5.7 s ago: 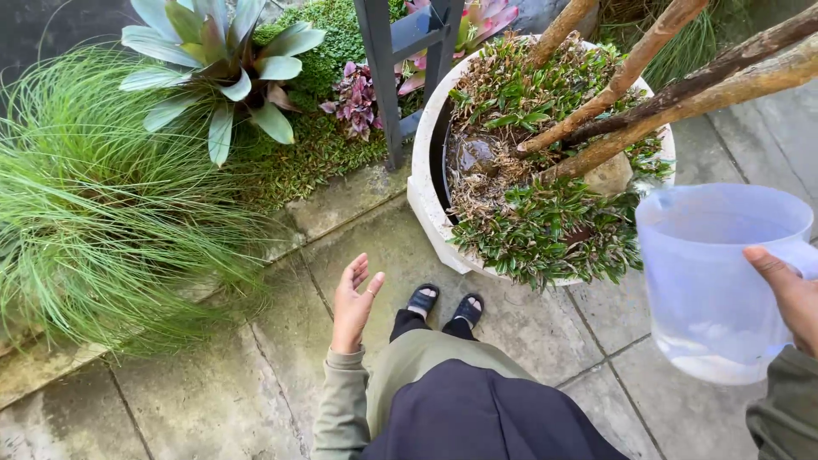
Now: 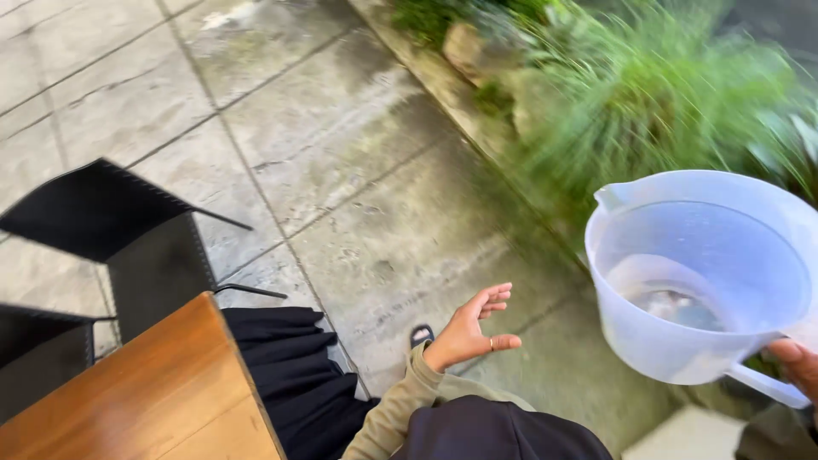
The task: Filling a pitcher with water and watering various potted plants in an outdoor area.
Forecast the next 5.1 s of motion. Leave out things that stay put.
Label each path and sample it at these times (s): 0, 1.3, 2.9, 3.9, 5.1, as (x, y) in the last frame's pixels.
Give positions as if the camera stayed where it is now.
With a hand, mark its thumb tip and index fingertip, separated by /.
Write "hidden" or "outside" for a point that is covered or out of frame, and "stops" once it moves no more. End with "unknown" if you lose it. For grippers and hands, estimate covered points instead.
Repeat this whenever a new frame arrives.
translucent plastic pitcher: (700, 279) outside outside outside outside
left hand: (516, 345)/(507, 285) outside outside outside outside
right hand: (753, 323)/(743, 307) outside outside outside outside

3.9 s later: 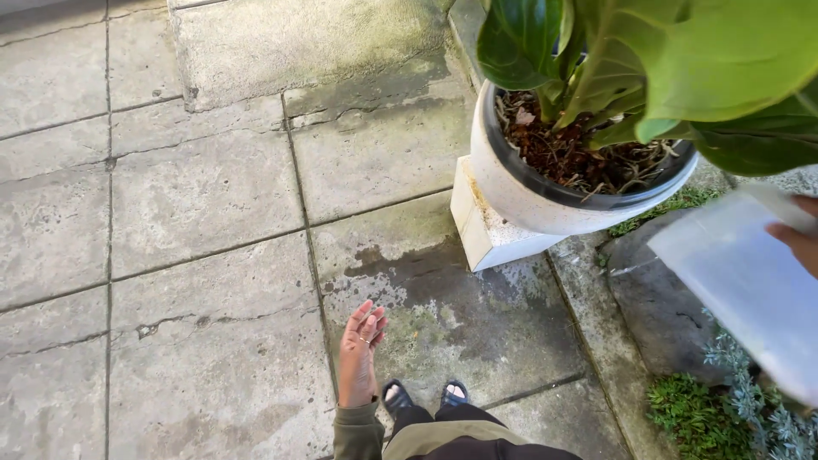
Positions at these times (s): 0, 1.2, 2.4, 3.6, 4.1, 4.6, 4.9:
translucent plastic pitcher: (754, 281) (328, 77) outside outside outside outside outside
left hand: (372, 321)/(370, 305) (89, 103)/(94, 96) outside outside outside outside outside
right hand: (750, 206)/(770, 182) (341, 85)/(346, 80) outside outside outside outside outside

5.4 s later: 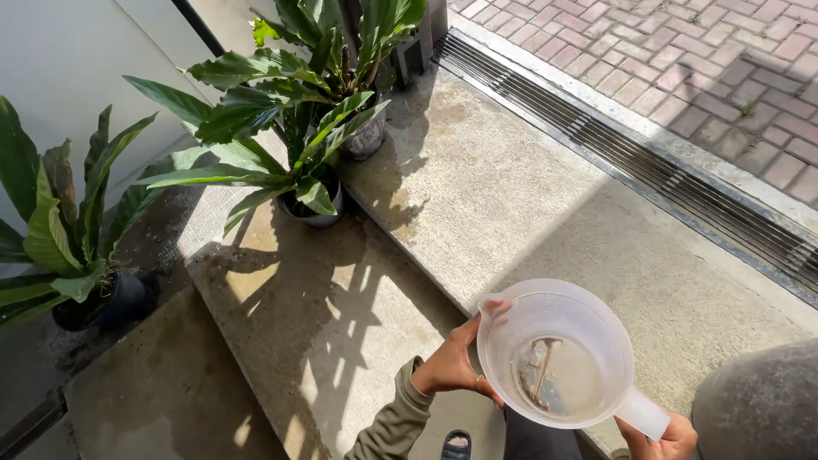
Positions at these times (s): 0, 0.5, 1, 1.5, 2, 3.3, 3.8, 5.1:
translucent plastic pitcher: (555, 354) (594, 64) outside outside outside outside outside outside
left hand: (499, 400)/(507, 303) (573, 57)/(544, 22) outside outside outside outside outside outside
right hand: (613, 409)/(631, 425) (666, 108)/(664, 94) outside outside outside outside outside outside

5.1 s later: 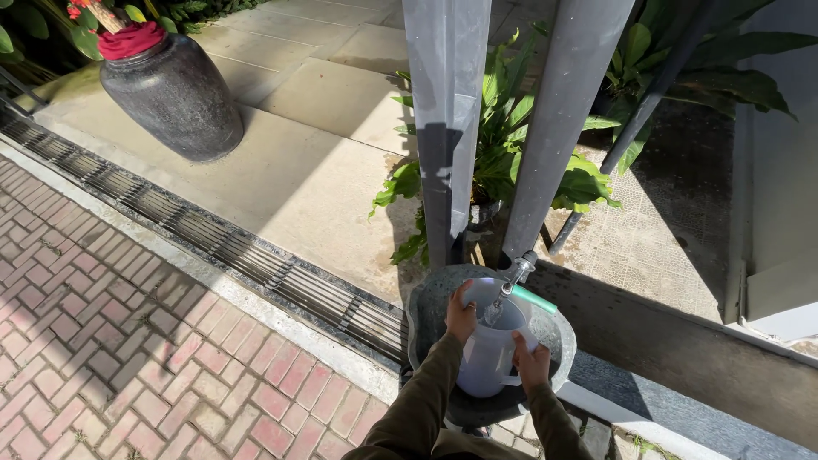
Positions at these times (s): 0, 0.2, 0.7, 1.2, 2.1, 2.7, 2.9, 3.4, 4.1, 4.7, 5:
left hand: (471, 300)/(471, 279) (470, 301)/(472, 280) (469, 303)/(465, 280) (469, 304)/(455, 283) (472, 302)/(460, 283) stops

